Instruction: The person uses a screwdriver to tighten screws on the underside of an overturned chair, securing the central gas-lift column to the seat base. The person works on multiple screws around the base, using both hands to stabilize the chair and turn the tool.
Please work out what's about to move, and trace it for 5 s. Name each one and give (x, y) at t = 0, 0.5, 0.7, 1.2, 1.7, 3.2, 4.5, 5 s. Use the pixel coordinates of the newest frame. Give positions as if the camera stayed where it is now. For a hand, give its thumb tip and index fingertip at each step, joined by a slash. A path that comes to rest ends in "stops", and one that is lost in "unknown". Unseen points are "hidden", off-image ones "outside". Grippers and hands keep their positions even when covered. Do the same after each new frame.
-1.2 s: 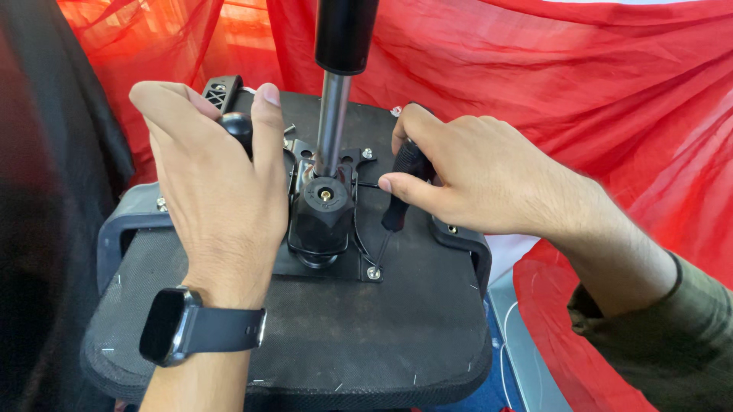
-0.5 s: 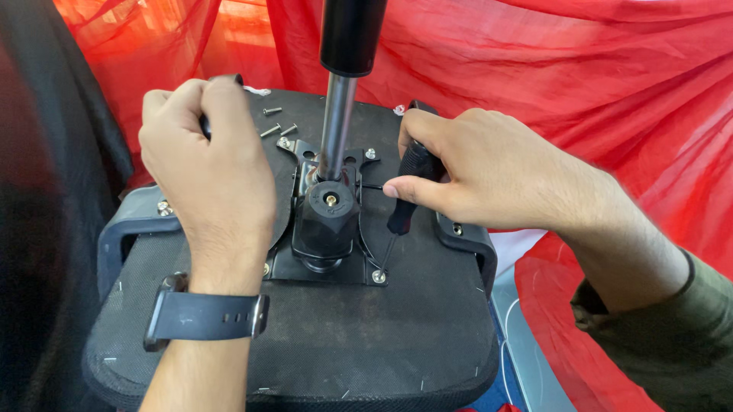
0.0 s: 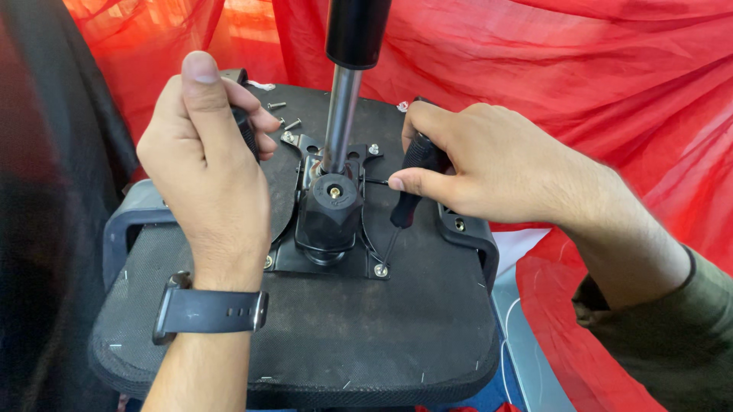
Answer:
black-handled screwdriver: (245, 132) (221, 142) (210, 144) (249, 134) (262, 125) (229, 130) (232, 181) (257, 187)
left hand: (195, 58)/(251, 108) (260, 94)/(222, 118) (231, 79)/(237, 80) (289, 90)/(236, 109) (235, 79)/(260, 92) (266, 79)/(273, 136) (217, 102)/(233, 146) (267, 92)/(278, 151)
right hand: (389, 181)/(415, 146) (390, 186)/(409, 146) (392, 184)/(409, 146) (386, 186)/(411, 148) (385, 190)/(411, 158) (395, 210)/(402, 167) (424, 203)/(415, 165) (398, 206)/(409, 161)

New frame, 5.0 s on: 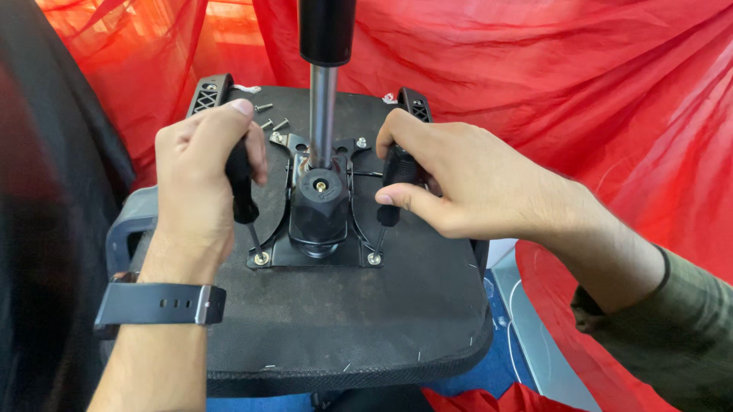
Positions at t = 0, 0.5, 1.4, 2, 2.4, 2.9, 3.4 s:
black-handled screwdriver: (242, 190) (240, 127) (247, 189) (227, 203) (216, 201) (228, 154) (247, 177)
black-handled screwdriver: (394, 190) (395, 187) (393, 191) (392, 186) (411, 164) (415, 121) (379, 140)
left hand: (242, 96)/(260, 153) (190, 68)/(248, 107) (272, 101)/(265, 139) (223, 140)/(229, 156) (229, 166)/(182, 207) (232, 151)/(209, 138) (263, 197)/(235, 192)
right hand: (383, 198)/(391, 153) (411, 195)/(388, 164) (395, 205)/(375, 164) (391, 192)/(381, 150) (413, 148)/(420, 113) (420, 136)/(452, 120) (383, 149)/(405, 156)

